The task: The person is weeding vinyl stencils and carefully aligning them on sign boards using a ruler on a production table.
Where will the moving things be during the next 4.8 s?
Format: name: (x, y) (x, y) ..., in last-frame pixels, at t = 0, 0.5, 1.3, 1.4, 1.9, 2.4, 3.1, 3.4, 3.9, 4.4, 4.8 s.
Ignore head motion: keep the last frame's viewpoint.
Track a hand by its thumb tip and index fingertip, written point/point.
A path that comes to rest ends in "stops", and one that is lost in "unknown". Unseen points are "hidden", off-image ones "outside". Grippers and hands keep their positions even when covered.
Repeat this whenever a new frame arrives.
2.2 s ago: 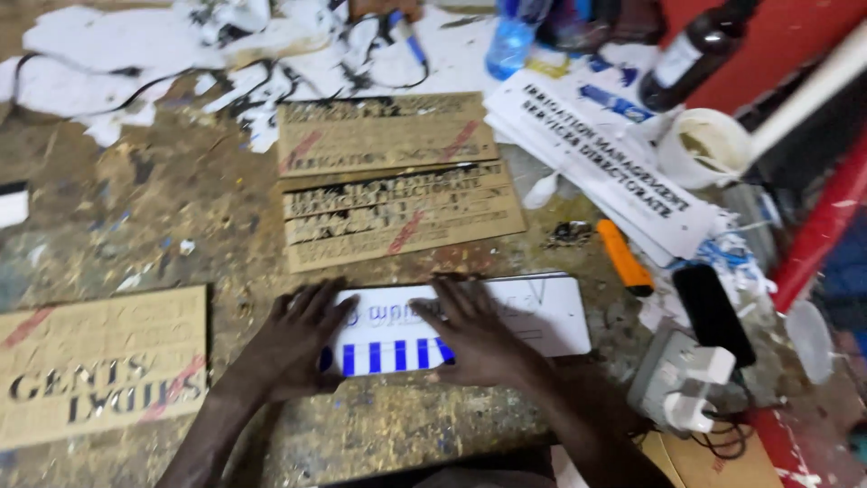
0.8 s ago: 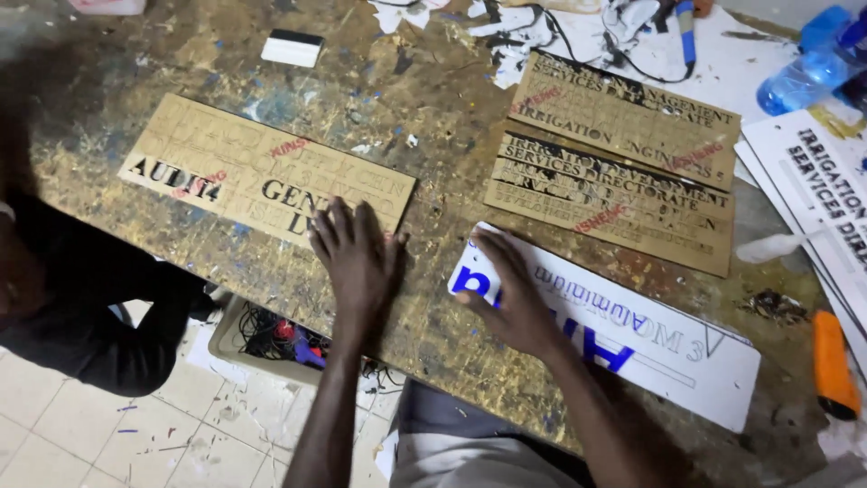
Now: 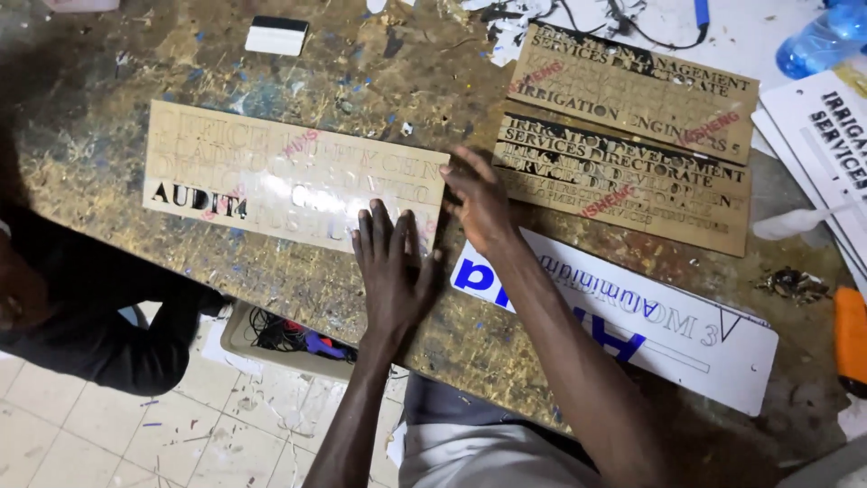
brown lettered sheet with GENTS, LADIES and AUDIT cutouts: (295, 182) (430, 204) (597, 245) (607, 239) (617, 228) (613, 235) (643, 216) (622, 217) (621, 237) (608, 245) (604, 244)
left hand: (441, 257)/(407, 214) (392, 261)/(380, 248) (559, 280)/(542, 280) (579, 288)/(555, 297) (572, 274)/(574, 288) (578, 273)/(581, 256) (450, 217)/(464, 185) (445, 206)/(468, 184) (565, 278)/(539, 276) (573, 269)/(558, 269) (572, 269)/(552, 254)
right hand: (439, 165)/(455, 145) (602, 186)/(603, 173) (782, 320)/(781, 280) (801, 317)/(813, 283) (807, 319)/(819, 296) (809, 325)/(817, 297) (821, 330)/(838, 307) (810, 320)/(825, 296) (817, 317)/(837, 295) (804, 311)/(829, 285) (808, 310)/(832, 288)

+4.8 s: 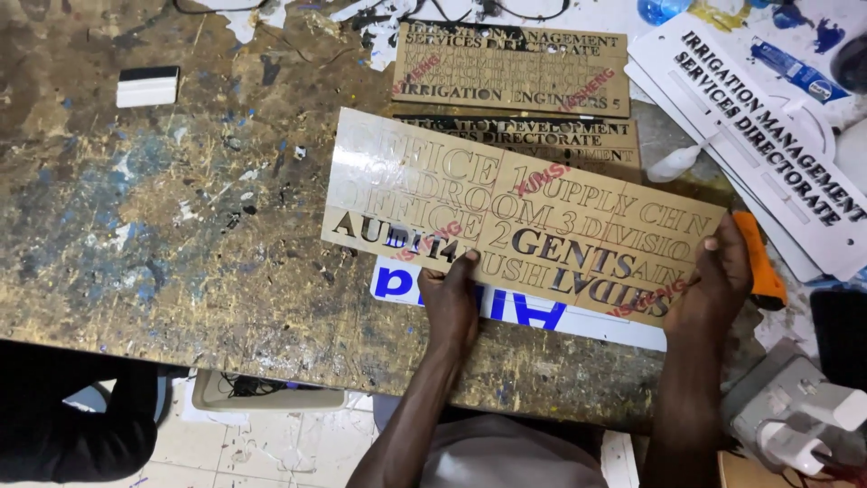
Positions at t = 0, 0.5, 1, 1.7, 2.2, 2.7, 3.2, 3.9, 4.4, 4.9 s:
brown lettered sheet with GENTS, LADIES and AUDIT cutouts: (518, 221) (517, 220) (517, 221) (513, 229) (528, 231) (507, 218) (471, 191) (467, 194) (448, 187) (446, 196)
left hand: (478, 256)/(461, 244) (471, 262)/(455, 255) (475, 269)/(448, 280) (484, 261)/(467, 253) (491, 274)/(497, 269) (518, 279)/(502, 310) (498, 259)/(491, 241) (503, 256)/(495, 272) (491, 244)/(473, 210) (468, 254)/(466, 251)
right hand: (704, 240)/(722, 214) (702, 243)/(724, 216) (689, 247)/(702, 225) (686, 244)/(694, 217) (710, 241)/(729, 182) (696, 230)/(708, 186) (695, 262)/(686, 232) (625, 269)/(652, 238) (714, 257)/(719, 236) (735, 281)/(766, 247)

